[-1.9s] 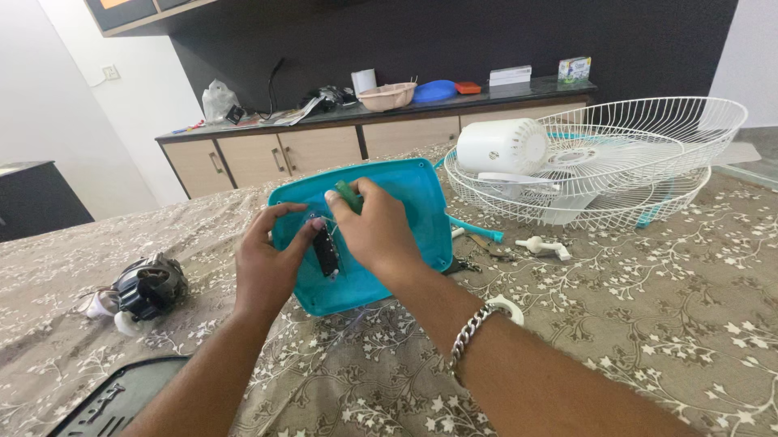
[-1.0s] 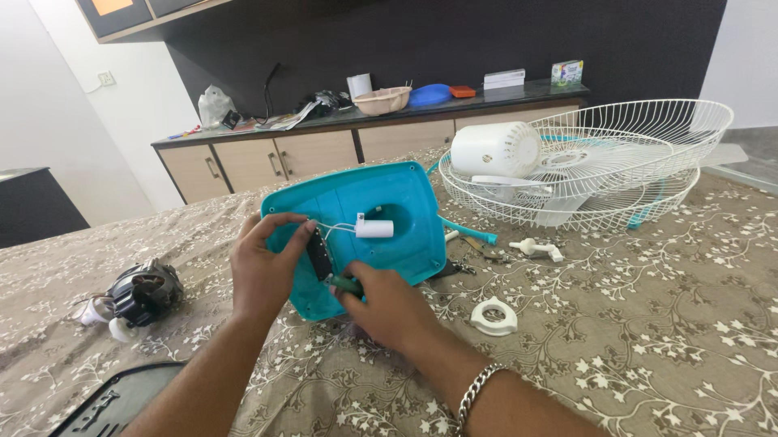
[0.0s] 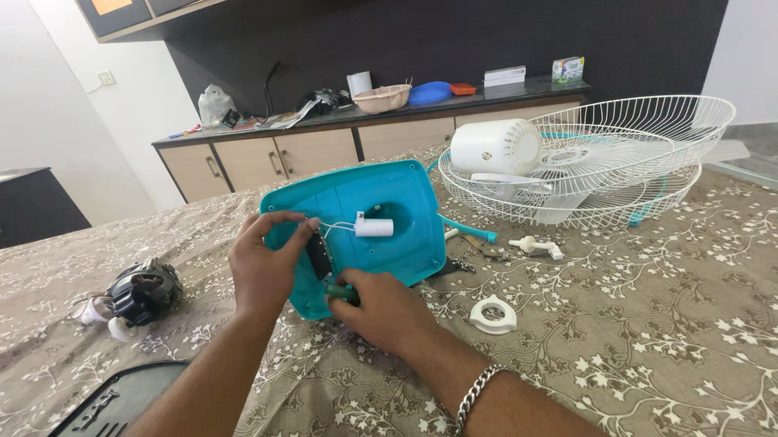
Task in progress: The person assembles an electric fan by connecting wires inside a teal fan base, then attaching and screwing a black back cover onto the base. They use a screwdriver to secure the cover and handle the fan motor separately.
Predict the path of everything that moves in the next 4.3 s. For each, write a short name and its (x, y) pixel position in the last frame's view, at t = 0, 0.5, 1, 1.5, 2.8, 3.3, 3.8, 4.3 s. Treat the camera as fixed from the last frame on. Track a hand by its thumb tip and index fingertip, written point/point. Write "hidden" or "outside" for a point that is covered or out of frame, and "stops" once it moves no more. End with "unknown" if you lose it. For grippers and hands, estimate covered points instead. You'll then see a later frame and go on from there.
green-handled screwdriver: (342, 293) (342, 293) (342, 289) (343, 293) (369, 266) (335, 190) (321, 211) (321, 232)
right hand: (330, 303)/(340, 292) (320, 301)/(342, 303) (328, 298)/(344, 294) (330, 301)/(343, 297) (370, 237)/(364, 253) (307, 197)/(312, 186) (305, 223)/(311, 207) (302, 239)/(310, 225)

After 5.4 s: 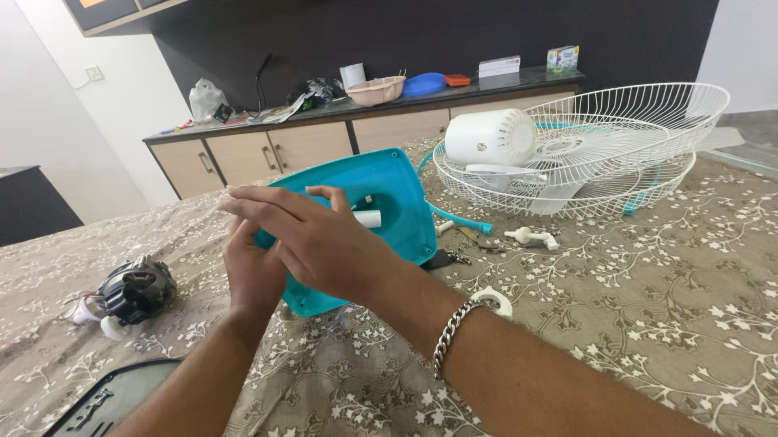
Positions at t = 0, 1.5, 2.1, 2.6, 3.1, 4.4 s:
left hand: (293, 228)/(282, 209) (292, 232)/(293, 225) (293, 230)/(289, 228) (293, 227)/(286, 217) stops
right hand: (284, 237)/(235, 212) (263, 240)/(225, 211) (275, 237)/(231, 216) (286, 239)/(241, 215) (272, 249)/(234, 221) (284, 239)/(242, 199)

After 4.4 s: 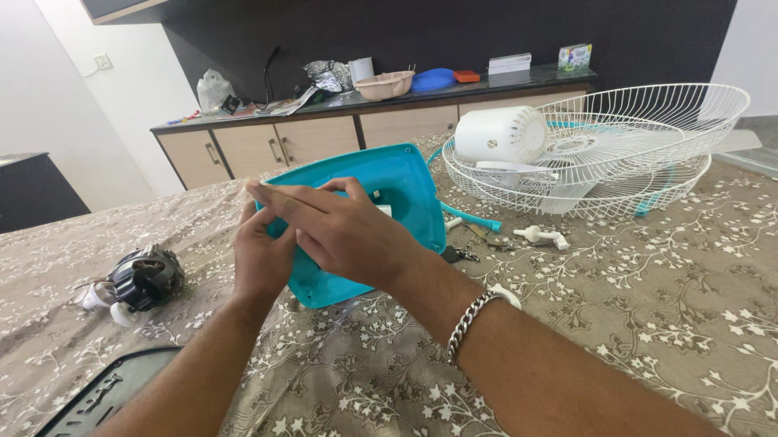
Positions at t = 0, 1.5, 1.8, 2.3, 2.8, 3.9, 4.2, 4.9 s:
green-handled screwdriver: hidden hidden hidden (298, 186) (288, 300) (300, 281) (326, 239) (394, 217)
left hand: (299, 220)/(295, 206) (292, 220)/(290, 215) (290, 222)/(292, 208) (259, 239)/(236, 213) (185, 380)/(184, 366) (204, 283)/(208, 288) (282, 227)/(279, 222) (358, 232)/(357, 221)
right hand: (292, 231)/(253, 190) (289, 227)/(254, 217) (276, 220)/(269, 211) (285, 196)/(285, 178) (261, 315)/(268, 306) (269, 286)/(274, 286) (302, 240)/(295, 247) (370, 229)/(368, 228)

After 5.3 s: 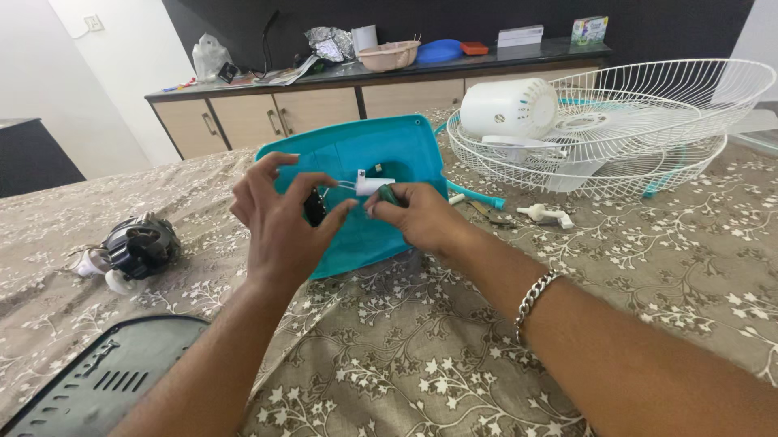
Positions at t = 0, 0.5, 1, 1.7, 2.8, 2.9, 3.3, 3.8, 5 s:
green-handled screwdriver: (388, 195) (376, 213) (353, 224) (350, 228) (348, 231) (347, 231) (353, 229) (361, 223) (364, 202)
left hand: (349, 212)/(330, 190) (309, 232)/(293, 205) (331, 249)/(296, 192) (335, 248)/(291, 200) (332, 250)/(306, 211) (330, 249)/(311, 210) (337, 250)/(331, 225) (340, 247)/(336, 226) (340, 242)/(329, 227)
right hand: (374, 209)/(371, 214) (359, 223)/(354, 225) (337, 234)/(341, 229) (344, 233)/(350, 231) (339, 235)/(346, 227) (340, 237)/(346, 227) (339, 236)/(358, 224) (349, 229)/(357, 222) (337, 216)/(350, 204)

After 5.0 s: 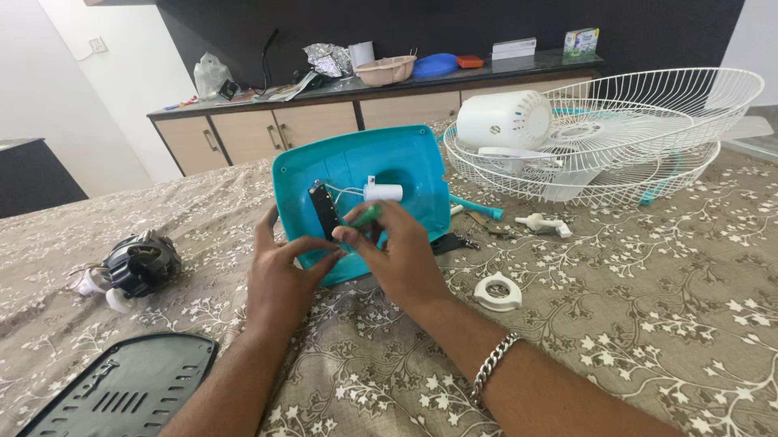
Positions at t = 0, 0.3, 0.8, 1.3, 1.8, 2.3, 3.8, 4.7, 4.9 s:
teal fan base: (362, 203) (362, 202) (361, 202) (359, 202) (357, 203) (359, 203) (350, 203) stops
green-handled screwdriver: (363, 218) (361, 225) (367, 224) (367, 227) (367, 227) (367, 223) (318, 281) hidden hidden
left hand: (340, 257)/(329, 242) (338, 260)/(333, 241) (338, 258)/(333, 240) (338, 258)/(334, 241) (338, 256)/(334, 240) (333, 258)/(335, 238) (312, 268)/(293, 231) (315, 258)/(318, 249) (311, 258)/(315, 247)
right hand: (337, 233)/(350, 221) (339, 237)/(341, 223) (343, 233)/(353, 222) (344, 237)/(351, 222) (344, 234)/(350, 222) (345, 232)/(352, 219) (321, 285)/(316, 270) (330, 282)/(285, 282) (329, 281)/(289, 280)

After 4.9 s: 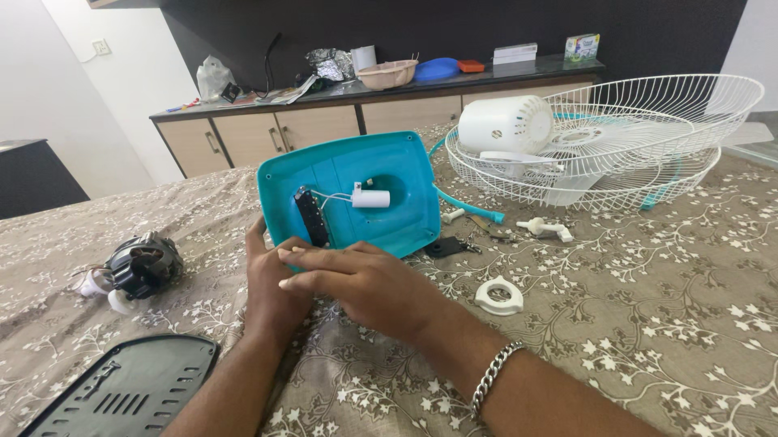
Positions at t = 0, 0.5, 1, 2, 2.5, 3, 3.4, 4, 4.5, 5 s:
left hand: (314, 261)/(318, 251) (321, 268)/(320, 250) (313, 260)/(307, 240) (305, 252)/(300, 238) (304, 262)/(300, 241) (313, 269)/(300, 244) (309, 254)/(303, 242) (292, 263)/(295, 240) (313, 260)/(293, 247) (290, 249)/(290, 242)
right hand: (331, 285)/(292, 284) (329, 290)/(287, 284) (324, 300)/(289, 283) (316, 285)/(281, 267) (322, 283)/(286, 265) (331, 289)/(287, 281) (321, 286)/(283, 264) (327, 285)/(282, 274) (327, 292)/(306, 288) (332, 261)/(344, 236)

